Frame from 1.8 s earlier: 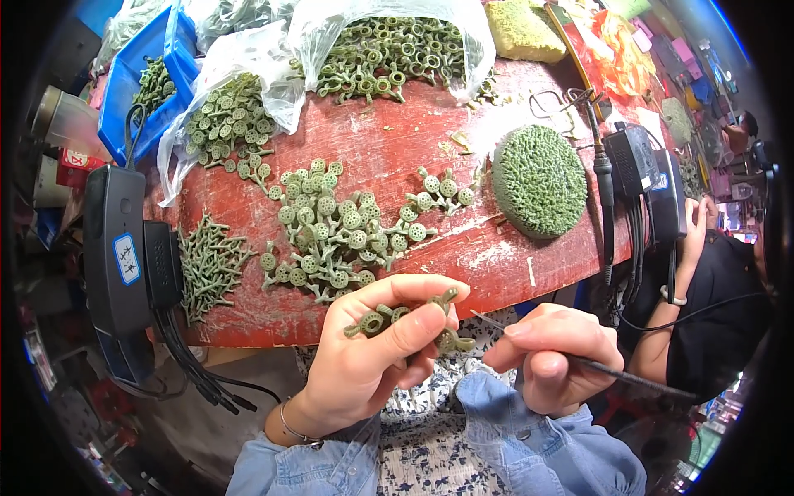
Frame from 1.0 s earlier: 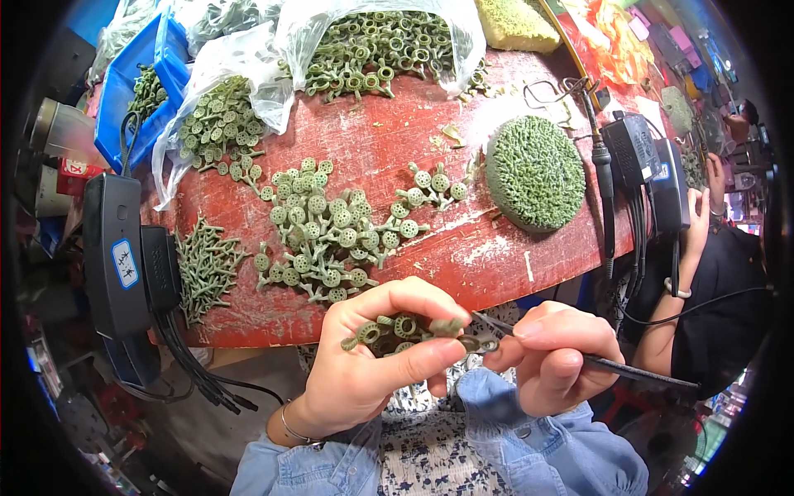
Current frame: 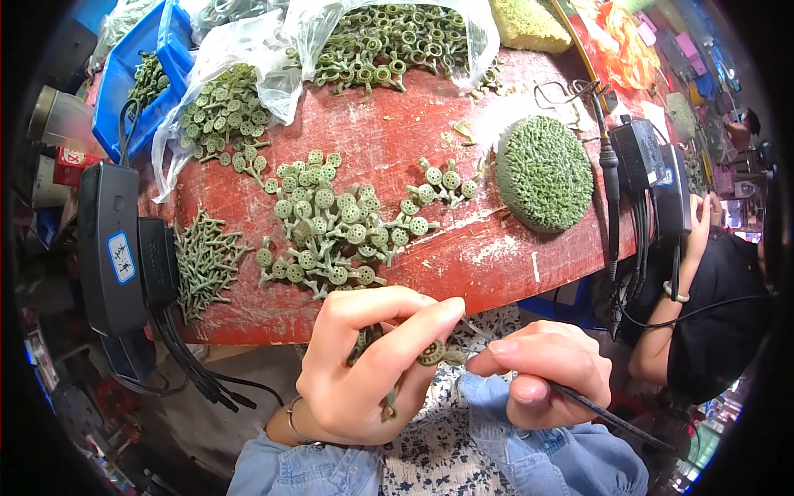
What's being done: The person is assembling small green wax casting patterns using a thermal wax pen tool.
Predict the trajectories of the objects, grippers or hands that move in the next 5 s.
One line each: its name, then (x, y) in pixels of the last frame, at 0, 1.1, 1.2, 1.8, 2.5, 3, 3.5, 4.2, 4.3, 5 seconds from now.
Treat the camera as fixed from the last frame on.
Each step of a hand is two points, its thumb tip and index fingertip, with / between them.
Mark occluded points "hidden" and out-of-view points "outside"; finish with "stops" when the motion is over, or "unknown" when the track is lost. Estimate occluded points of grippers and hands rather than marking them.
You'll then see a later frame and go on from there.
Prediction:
flat dark metal blade tool: (571, 394) (589, 380) (587, 381) (590, 366) (572, 395) (472, 292) (488, 303) (565, 363) (585, 368) (601, 381)
bunch of green wax patterns: (409, 360) (397, 345) (395, 346) (397, 346) (406, 328) (354, 310) (345, 306) (355, 324) (362, 329) (364, 335)
small green two-disc wax pattern: (429, 185) (429, 185) (429, 185) (429, 185) (429, 185) (429, 185) (437, 220) stops
left hand: (427, 327)/(447, 308) (452, 339)/(453, 308) (455, 342)/(455, 312) (462, 343)/(456, 314) (423, 321)/(459, 310) (336, 294)/(370, 277) (302, 265)/(338, 291) (432, 316)/(422, 284) (436, 322)/(429, 292) (434, 357)/(431, 316)
right hand: (478, 392)/(500, 345) (534, 393)/(538, 346) (535, 392)/(536, 346) (545, 375)/(532, 338) (489, 401)/(510, 359) (442, 242)/(447, 220) (453, 266)/(466, 242) (501, 338)/(508, 292) (517, 361)/(516, 322) (515, 373)/(509, 337)

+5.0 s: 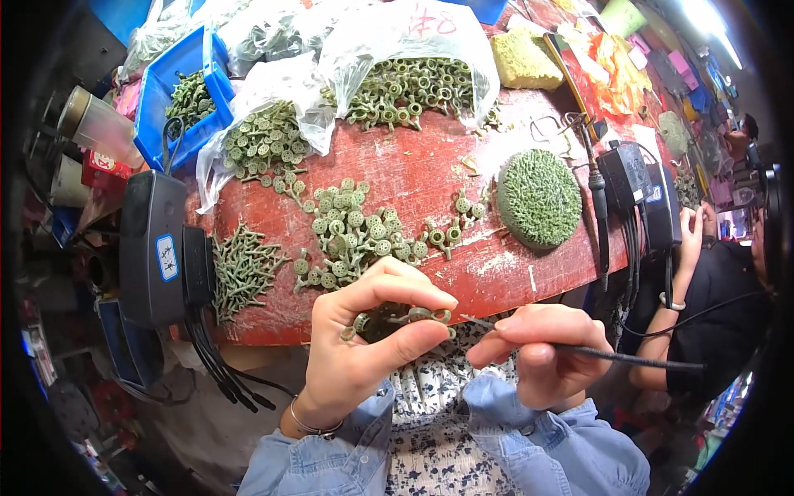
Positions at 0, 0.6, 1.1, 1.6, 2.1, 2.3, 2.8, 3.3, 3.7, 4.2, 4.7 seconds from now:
flat dark metal blade tool: (581, 351) (580, 349) (583, 350) (581, 348) (581, 345) (582, 350) (591, 342) (568, 364) (545, 383) (541, 387) (555, 371)
bunch of green wax patterns: (391, 321) (399, 337) (402, 339) (402, 338) (401, 341) (403, 340) (408, 343) (412, 323) (414, 324) (409, 320) (407, 320)
left hand: (446, 339)/(444, 305) (447, 329)/(456, 303) (458, 336)/(457, 310) (454, 334)/(462, 307) (445, 330)/(451, 314) (442, 329)/(453, 312) (444, 327)/(452, 311) (443, 320)/(459, 302) (444, 313)/(466, 295) (452, 313)/(462, 307) (452, 306)/(464, 303)
right hand: (510, 347)/(504, 317) (500, 350)/(503, 318) (517, 352)/(509, 322) (549, 362)/(517, 327) (521, 351)/(513, 318) (508, 359)/(515, 323) (511, 336)/(511, 311) (496, 377)/(501, 337) (467, 368)/(486, 334) (470, 359)/(481, 329) (485, 372)/(488, 343)

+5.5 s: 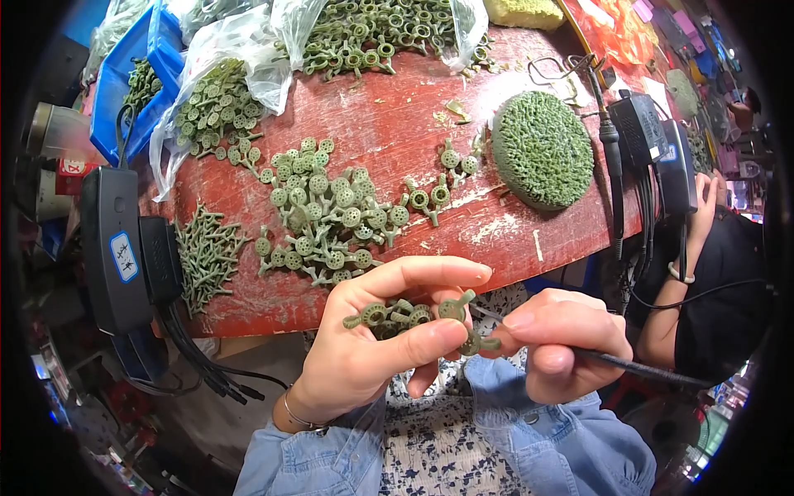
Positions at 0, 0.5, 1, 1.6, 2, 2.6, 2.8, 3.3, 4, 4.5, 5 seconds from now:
flat dark metal blade tool: (595, 356) (569, 379) (577, 371) (597, 359) (589, 371) (542, 402) (541, 404) (589, 386) (571, 388) (560, 383) (553, 379)
bunch of green wax patterns: (409, 317) (405, 314) (408, 322) (412, 318) (399, 334) (424, 355) (431, 358) (395, 322) (420, 318) (425, 317) (423, 310)
left hand: (468, 323)/(469, 268) (461, 321)/(464, 268) (464, 327)/(460, 276) (464, 329)/(468, 294) (455, 327)/(445, 310) (443, 328)/(454, 315) (445, 327)/(454, 322) (452, 334)/(428, 298) (436, 317)/(478, 293) (438, 310)/(481, 288) (435, 296)/(480, 280)
right hand: (521, 366)/(526, 308) (484, 366)/(509, 318) (490, 368)/(505, 329) (529, 357)/(540, 313) (521, 376)/(530, 327) (462, 356)/(488, 325) (462, 359)/(483, 334) (496, 393)/(518, 349) (499, 387)/(504, 345) (484, 364)/(506, 324) (479, 360)/(495, 320)

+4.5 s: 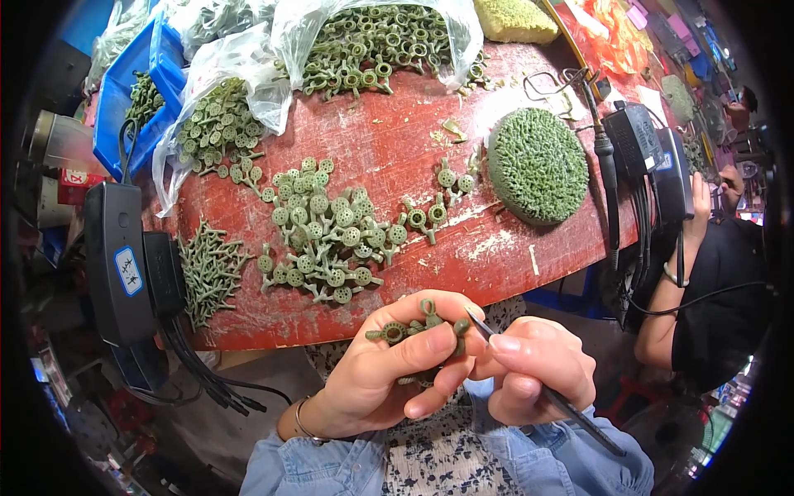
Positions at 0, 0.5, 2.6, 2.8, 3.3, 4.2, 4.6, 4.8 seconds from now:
flat dark metal blade tool: (548, 392) (541, 389) (468, 292) (467, 289) (461, 297) (557, 332) (564, 357) (558, 349)
bunch of green wax patterns: (418, 332) (416, 325) (371, 308) (392, 303) (388, 301) (368, 328) (344, 346) (338, 346)
small green two-disc wax pattern: (427, 217) (427, 217) (427, 257) (431, 255) (423, 263) (421, 307) (377, 323) (373, 324)
left hand: (430, 326)/(471, 304) (427, 313)/(471, 296) (415, 283)/(414, 263) (425, 277)/(425, 246) (415, 275)/(421, 243) (431, 319)/(431, 284) (395, 316)/(396, 289) (387, 317)/(393, 292)
right hand: (476, 376)/(494, 338) (471, 372)/(484, 335) (436, 272)/(448, 245) (437, 266)/(447, 244) (445, 268)/(445, 248) (500, 315)/(508, 257) (464, 352)/(453, 317) (455, 346)/(444, 312)

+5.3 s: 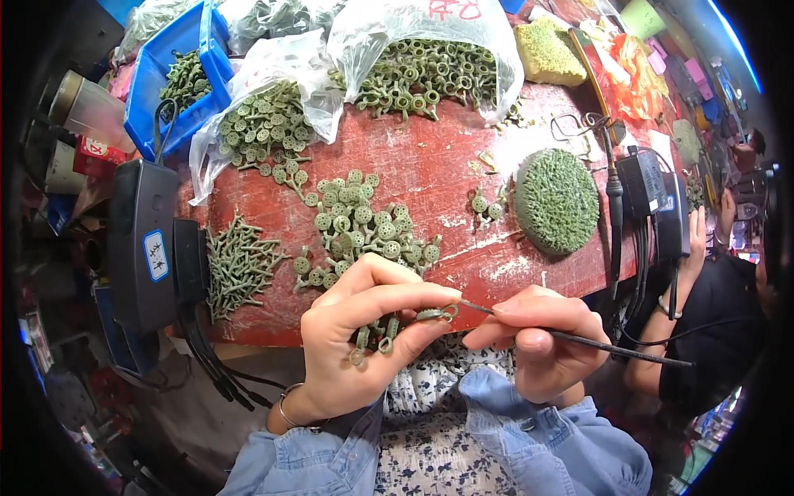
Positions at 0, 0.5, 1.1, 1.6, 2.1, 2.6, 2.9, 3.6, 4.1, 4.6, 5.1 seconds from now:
flat dark metal blade tool: (576, 339) (585, 322) (557, 362) (545, 386) (551, 393) (584, 362) (573, 354) (545, 398) (571, 361) (555, 381) (562, 376)
bunch of green wax patterns: (387, 331) (400, 323) (417, 327) (415, 327) (410, 321) (425, 326) (427, 331) (408, 320) (407, 320) (409, 324) (408, 328)
left hand: (445, 327)/(444, 294) (455, 325)/(454, 293) (425, 291)/(457, 277) (440, 299)/(460, 282) (447, 294)/(463, 286) (442, 283)/(466, 276) (440, 284)/(471, 287) (447, 294)/(466, 288) (446, 290)/(463, 279) (449, 297)/(459, 276) (453, 309)/(449, 268)
right hand: (523, 340)/(505, 305) (520, 329)/(508, 300) (475, 352)/(494, 319) (466, 348)/(492, 323) (486, 353)/(483, 320) (492, 361)/(513, 318) (495, 348)/(518, 307) (470, 354)/(484, 332) (485, 369)/(503, 325) (478, 365)/(499, 328) (499, 361)/(506, 327)

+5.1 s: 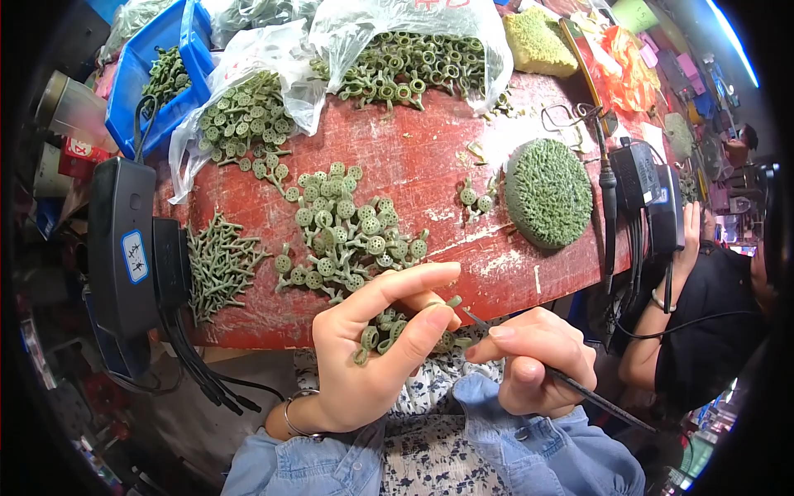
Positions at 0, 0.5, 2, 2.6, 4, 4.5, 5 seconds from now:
flat dark metal blade tool: (558, 376) (561, 373) (556, 393) (569, 381) (553, 396) (559, 368) (555, 385)
bunch of green wax patterns: (395, 329) (400, 332) (423, 363) (413, 321) (433, 340) (427, 340) (424, 335)
left hand: (441, 307)/(437, 264) (447, 315)/(436, 268) (445, 339)/(451, 322) (444, 323)/(447, 318) (443, 314)/(464, 321) (433, 309)/(458, 326) (428, 302)/(452, 326)
right hand: (491, 361)/(498, 326) (492, 349)/(504, 317) (485, 364)/(499, 344) (505, 384)/(511, 349) (497, 393)/(497, 345) (507, 371)/(516, 324) (507, 417)/(501, 354)

